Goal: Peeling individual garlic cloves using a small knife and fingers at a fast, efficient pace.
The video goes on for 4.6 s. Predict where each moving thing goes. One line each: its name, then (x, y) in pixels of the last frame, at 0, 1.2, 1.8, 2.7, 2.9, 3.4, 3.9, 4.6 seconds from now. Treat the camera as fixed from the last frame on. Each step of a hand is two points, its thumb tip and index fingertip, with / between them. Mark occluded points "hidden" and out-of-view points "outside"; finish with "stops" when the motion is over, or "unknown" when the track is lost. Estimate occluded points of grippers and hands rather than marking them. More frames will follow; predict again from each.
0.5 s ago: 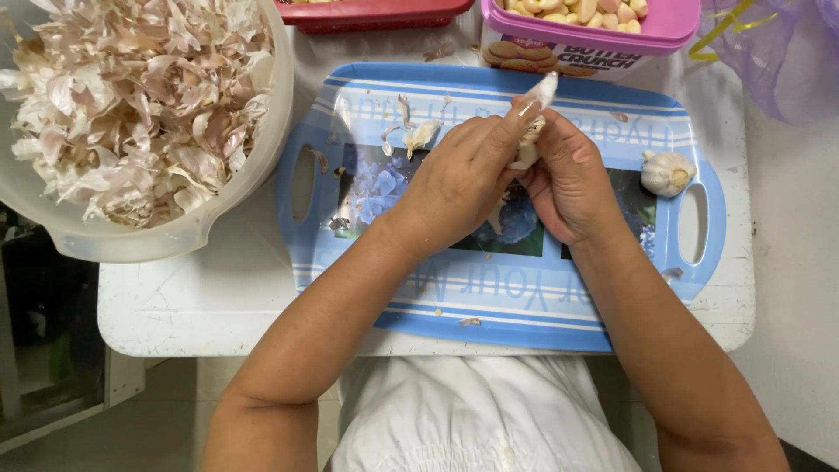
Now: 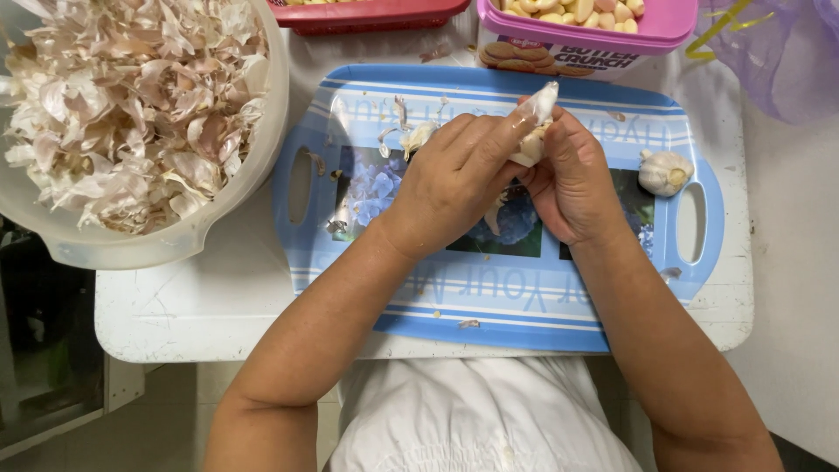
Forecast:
partly peeled garlic bulb: (530, 142) (530, 126) (516, 137) (505, 140) (500, 146) (517, 136) (508, 141) (499, 152)
left hand: (523, 152)/(530, 113) (496, 152)/(485, 66) (491, 147)/(479, 58) (485, 162)/(491, 76) (465, 144)/(481, 72) (469, 143)/(480, 80) (489, 158)/(494, 69) (467, 155)/(495, 79)
right hand: (561, 124)/(523, 105) (556, 116)/(536, 93) (526, 135)/(515, 94) (502, 157)/(512, 118) (506, 153)/(505, 120) (533, 127)/(518, 101) (515, 148)/(513, 105) (492, 173)/(498, 138)

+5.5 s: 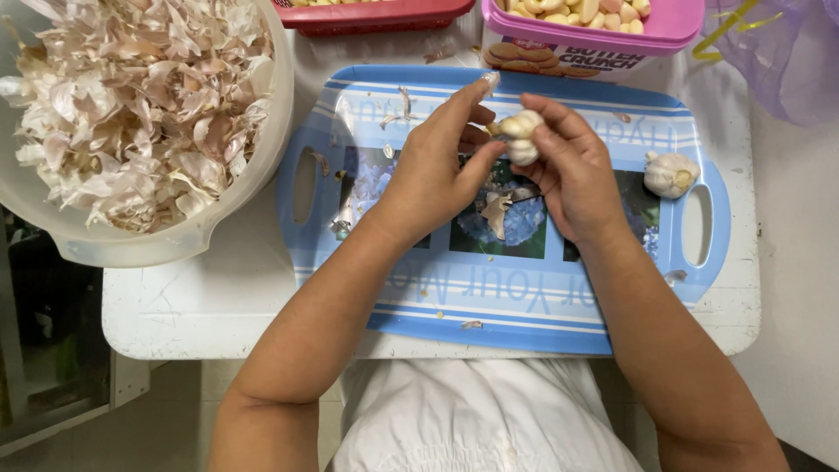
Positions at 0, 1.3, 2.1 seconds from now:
partly peeled garlic bulb: (520, 136) (507, 137) (502, 137)
left hand: (499, 147)/(495, 83) (497, 146)/(490, 77) (477, 133)/(476, 81)
right hand: (536, 129)/(526, 100) (499, 162)/(507, 106) (504, 161)/(508, 106)

